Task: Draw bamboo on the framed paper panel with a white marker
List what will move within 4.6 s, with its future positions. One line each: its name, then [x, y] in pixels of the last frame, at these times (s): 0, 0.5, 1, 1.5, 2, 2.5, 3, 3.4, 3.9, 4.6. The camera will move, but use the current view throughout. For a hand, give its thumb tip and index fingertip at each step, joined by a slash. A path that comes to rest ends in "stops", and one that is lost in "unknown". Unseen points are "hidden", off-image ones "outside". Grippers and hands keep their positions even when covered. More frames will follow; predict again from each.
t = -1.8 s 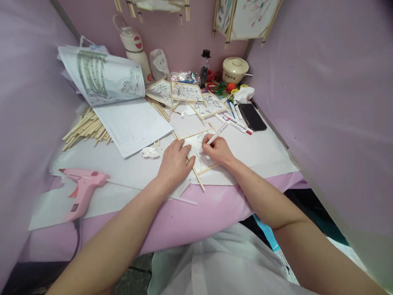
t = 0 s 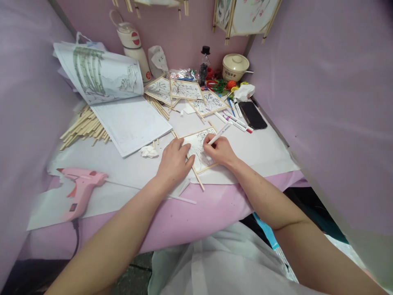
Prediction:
white marker pen: [217, 136] [217, 135] [217, 135] [217, 137] [216, 141] [219, 138] [215, 144] [212, 147] stops
left hand: [193, 155]/[191, 147] [193, 155]/[191, 147] [193, 155]/[192, 147] [193, 155]/[191, 147] [193, 155]/[191, 147] [192, 153]/[191, 146] [184, 150]/[188, 141] stops
right hand: [206, 146]/[206, 149] [207, 146]/[207, 149] [207, 147]/[207, 150] [208, 148]/[209, 151] [209, 151]/[210, 154] [209, 148]/[208, 150] [202, 152]/[201, 154] [200, 157]/[199, 159] [202, 161]/[201, 163] [201, 157]/[200, 159]

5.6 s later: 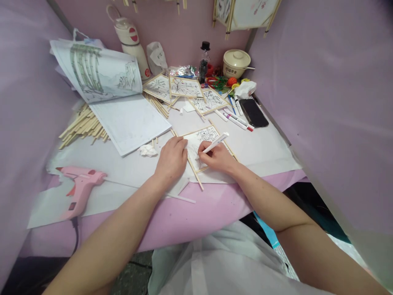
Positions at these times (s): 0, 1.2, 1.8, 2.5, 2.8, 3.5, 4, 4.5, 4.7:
white marker pen: [212, 146] [208, 141] [210, 142] [210, 142] [210, 142] [214, 138] [212, 127] [212, 138] [213, 139]
right hand: [202, 155]/[201, 157] [197, 149]/[196, 152] [199, 153]/[199, 156] [199, 151]/[199, 155] [199, 150]/[198, 153] [203, 148]/[202, 151] [197, 132]/[196, 132] [198, 140]/[195, 139] [197, 142]/[194, 140]

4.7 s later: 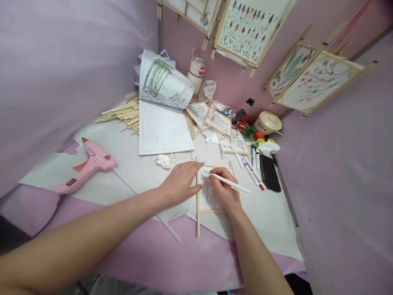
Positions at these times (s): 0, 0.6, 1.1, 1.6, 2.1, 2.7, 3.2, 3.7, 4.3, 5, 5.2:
white marker pen: [228, 182] [235, 171] [232, 171] [249, 173] [228, 181] [229, 182] [226, 170] stops
left hand: [200, 184]/[206, 166] [201, 190]/[206, 166] [202, 190]/[206, 165] [203, 189]/[205, 164] [204, 193]/[206, 165] [205, 192]/[206, 166] [203, 189]/[204, 164] stops
right hand: [213, 176]/[210, 174] [218, 169]/[216, 173] [215, 173]/[215, 177] [223, 171]/[222, 169] [211, 178]/[211, 177] [211, 181]/[214, 184] [211, 172]/[210, 172] [208, 170]/[205, 171] [210, 172]/[207, 173] stops

